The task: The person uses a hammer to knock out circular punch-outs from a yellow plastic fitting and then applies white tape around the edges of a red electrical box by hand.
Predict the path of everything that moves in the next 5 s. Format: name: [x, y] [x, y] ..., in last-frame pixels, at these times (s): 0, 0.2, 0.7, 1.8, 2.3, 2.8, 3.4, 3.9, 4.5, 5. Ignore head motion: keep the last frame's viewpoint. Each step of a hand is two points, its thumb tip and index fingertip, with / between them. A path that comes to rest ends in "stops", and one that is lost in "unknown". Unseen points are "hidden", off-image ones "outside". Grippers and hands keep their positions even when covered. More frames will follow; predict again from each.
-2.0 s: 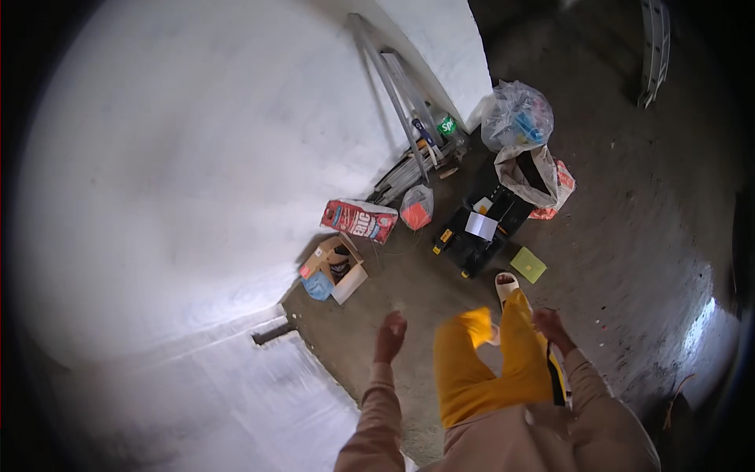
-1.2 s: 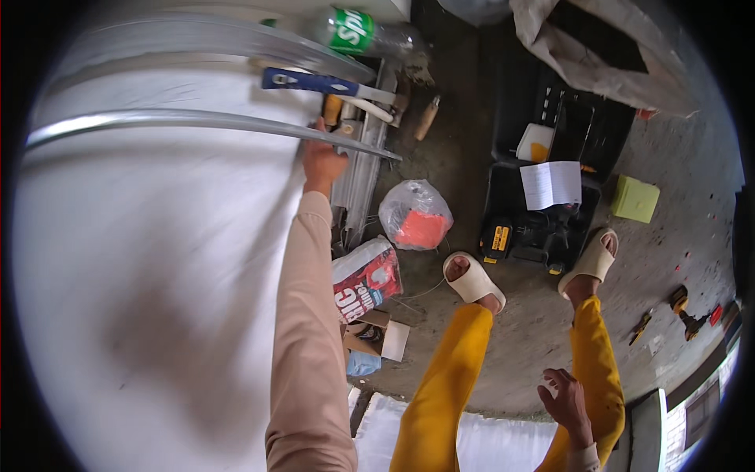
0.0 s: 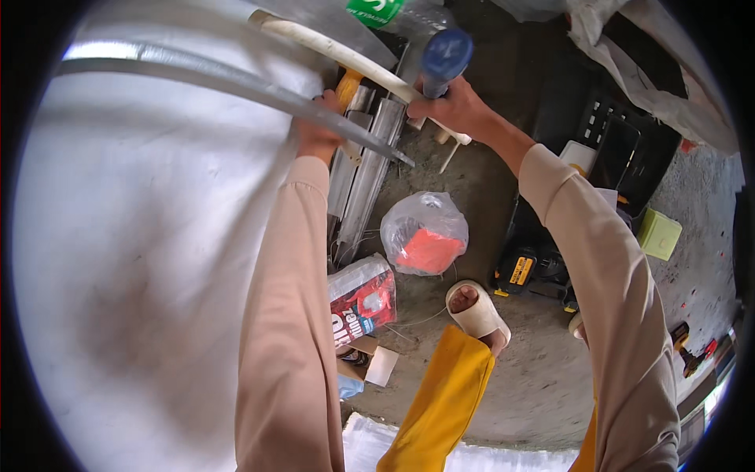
claw hammer with blue and white handle: [441, 68] [466, 49] hidden hidden hidden hidden hidden hidden hidden hidden
chisel with yellow handle and round guard: [346, 92] [345, 98] [264, 184] hidden hidden hidden hidden hidden hidden hidden
short white plastic pipe: [360, 67] [370, 68] [583, 140] hidden hidden hidden hidden hidden hidden hidden
left hand: [340, 114]/[331, 95] [333, 122]/[320, 107] [294, 216]/[285, 218] unknown
right hand: [409, 105]/[411, 93] [423, 121]/[422, 106] [615, 300]/[605, 254] unknown

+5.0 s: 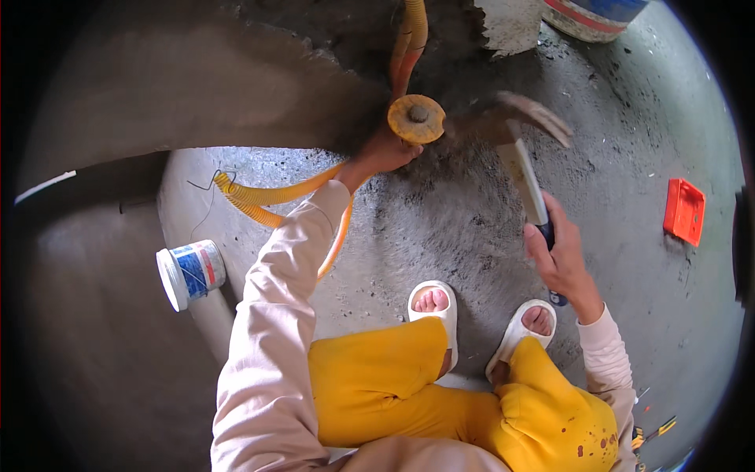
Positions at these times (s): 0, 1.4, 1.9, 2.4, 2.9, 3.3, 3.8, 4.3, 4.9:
claw hammer with blue and white handle: [532, 201] [546, 173] [544, 156] [548, 119] [540, 115] [530, 140] [536, 142] [546, 139] [547, 146]
chisel with yellow handle and round guard: [414, 123] [424, 121] [433, 110] [423, 109] [430, 103] [443, 106] [440, 114] [445, 108] [442, 122]
left hand: [421, 144]/[419, 127] [421, 144]/[421, 120] [433, 133]/[434, 110] [429, 130]/[425, 95] [433, 128]/[430, 99] [435, 130]/[435, 112] [438, 134]/[437, 121] [439, 136]/[440, 121] [438, 144]/[434, 132]
right hand: [527, 227]/[530, 193] [540, 202]/[543, 170] [539, 189]/[544, 154] [532, 152]/[539, 118] [529, 131]/[532, 112] [522, 142]/[530, 120] [528, 150]/[527, 140] [524, 146]/[526, 136] [532, 148]/[527, 146]

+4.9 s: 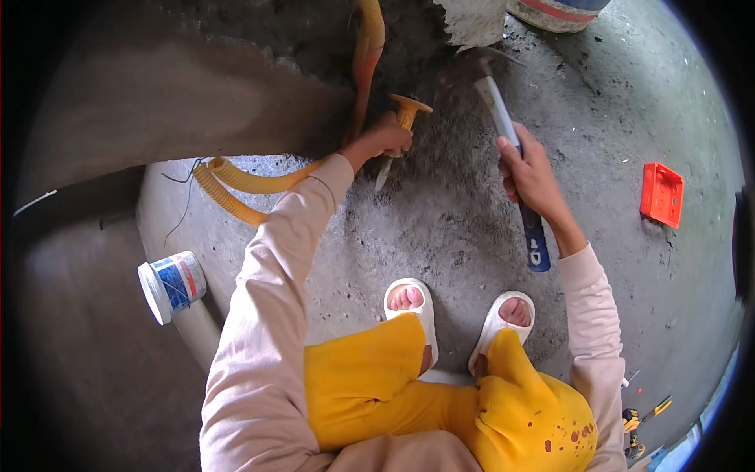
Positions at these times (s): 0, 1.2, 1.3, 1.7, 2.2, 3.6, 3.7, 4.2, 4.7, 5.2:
claw hammer with blue and white handle: [508, 136] [524, 160] [528, 159] [511, 165] [478, 238] [430, 236] [425, 283] [449, 242] [441, 216] [432, 290]
chisel with yellow handle and round guard: [405, 119] [351, 100] [358, 94] [353, 101] [378, 208] [375, 188] [372, 192] [381, 191] [373, 185] [378, 189]
left hand: [401, 142]/[397, 130] [382, 129]/[383, 112] [381, 124]/[381, 109] [381, 124]/[378, 108] [387, 193]/[386, 192] [377, 185]/[388, 171] [379, 184]/[389, 171] stops
right hand: [493, 139]/[489, 137] [523, 174]/[516, 160] [521, 174]/[515, 160] [514, 182]/[511, 164] [499, 262]/[502, 236] [453, 247]/[450, 232] [450, 270]/[445, 256] [466, 246]/[469, 236] [458, 229]/[467, 215] [451, 264]/[454, 246]

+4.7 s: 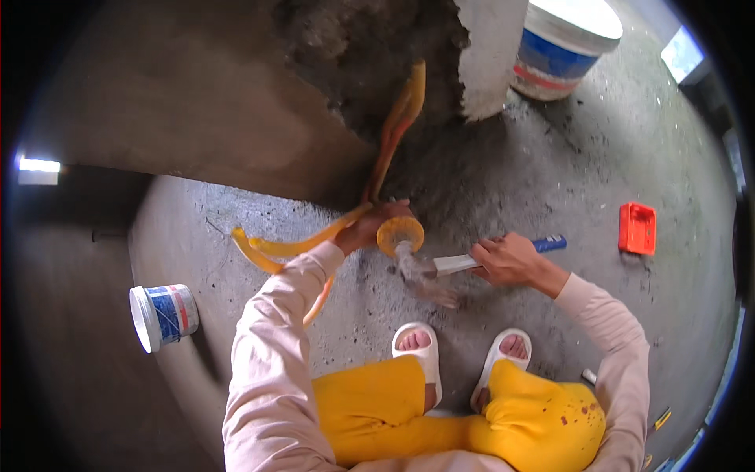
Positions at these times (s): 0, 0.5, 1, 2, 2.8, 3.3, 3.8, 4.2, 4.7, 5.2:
claw hammer with blue and white handle: [462, 262] [451, 324] [463, 264] [449, 342] [458, 324] [465, 255] [473, 272] [477, 275] [467, 279] [469, 299]
chisel with yellow handle and round guard: [400, 235] [403, 239] [403, 238] [405, 239] [403, 238] [407, 237] [407, 236] [414, 231] [414, 235] [406, 253]
right hand: [476, 273]/[484, 261] [471, 301]/[474, 286] [476, 276]/[483, 261] [464, 313]/[467, 298] [473, 290]/[474, 278] [481, 263]/[485, 256] [488, 275]/[496, 261] [494, 293]/[500, 273] [479, 292]/[489, 280] [484, 306]/[493, 290]

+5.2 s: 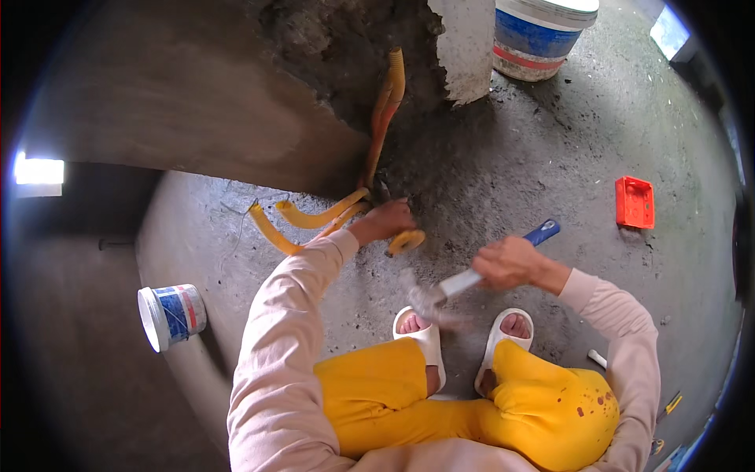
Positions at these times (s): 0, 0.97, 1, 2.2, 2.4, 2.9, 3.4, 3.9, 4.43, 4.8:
claw hammer with blue and white handle: [466, 280] [509, 274] [503, 273] [540, 263] [583, 265] stops
chisel with yellow handle and round guard: [403, 240] [370, 146] [366, 147] [419, 193] [465, 296] [481, 286] [591, 282] [550, 323] stops
bunch of orange corrugated conduits: [342, 208] [342, 208] [342, 208] [342, 208] [342, 208] [342, 208] [342, 208] [393, 201] [413, 210] [425, 233]
left hand: [405, 225]/[412, 225] [392, 163]/[390, 156] [387, 164]/[386, 157] [426, 215]/[427, 202] [450, 302]/[462, 282] [490, 306]/[496, 269] [287, 324]/[294, 313] [393, 167]/[376, 161] [392, 164]/[378, 151] [409, 196]/[404, 181]
right hand: [478, 282]/[487, 266] [514, 285]/[525, 272] [511, 284]/[522, 272] [545, 273]/[553, 262] [587, 276]/[593, 265] [499, 304]/[520, 250] [596, 289]/[612, 270] [584, 221]/[585, 196] [438, 148]/[435, 131] [417, 171]/[407, 167]

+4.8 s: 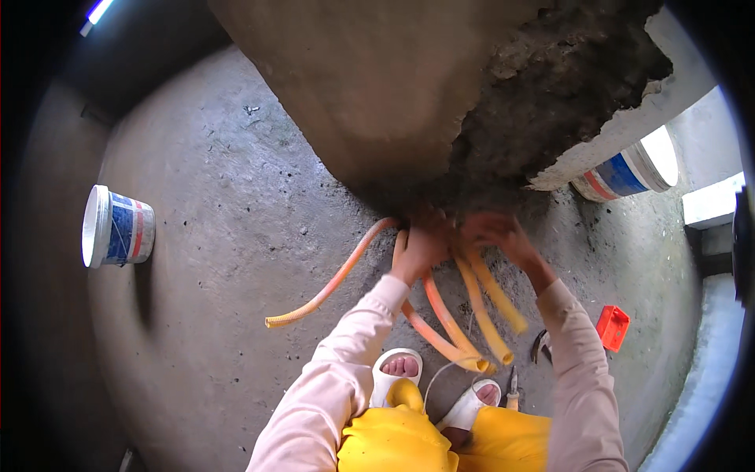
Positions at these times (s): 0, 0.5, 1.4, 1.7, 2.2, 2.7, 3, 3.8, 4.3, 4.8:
chisel with yellow handle and round guard: [513, 399] [513, 399] [513, 399] [513, 399] [513, 399] [513, 399] [513, 399] [535, 391] [421, 244] [455, 204]
bunch of orange corrugated conduits: [448, 283] [439, 296] [423, 297] [436, 294] [437, 265] [460, 259] [444, 266] [474, 253] [504, 251] [437, 242]
left hand: [446, 239]/[449, 222] [447, 268]/[452, 261] [434, 275]/[440, 269] [451, 266]/[458, 238] [373, 277]/[381, 243] [466, 314]/[479, 278] [431, 275]/[445, 247] [483, 285]/[487, 248] [495, 273]/[491, 247] [491, 274]/[487, 247]
right hand: [481, 227]/[471, 216] [436, 212]/[425, 199] [442, 259]/[436, 244] [478, 257]/[473, 250] [565, 306]/[560, 302] [545, 342]/[547, 334] [557, 342]/[558, 334] [528, 407]/[536, 378] [437, 271]/[435, 256] [425, 233]/[422, 224]

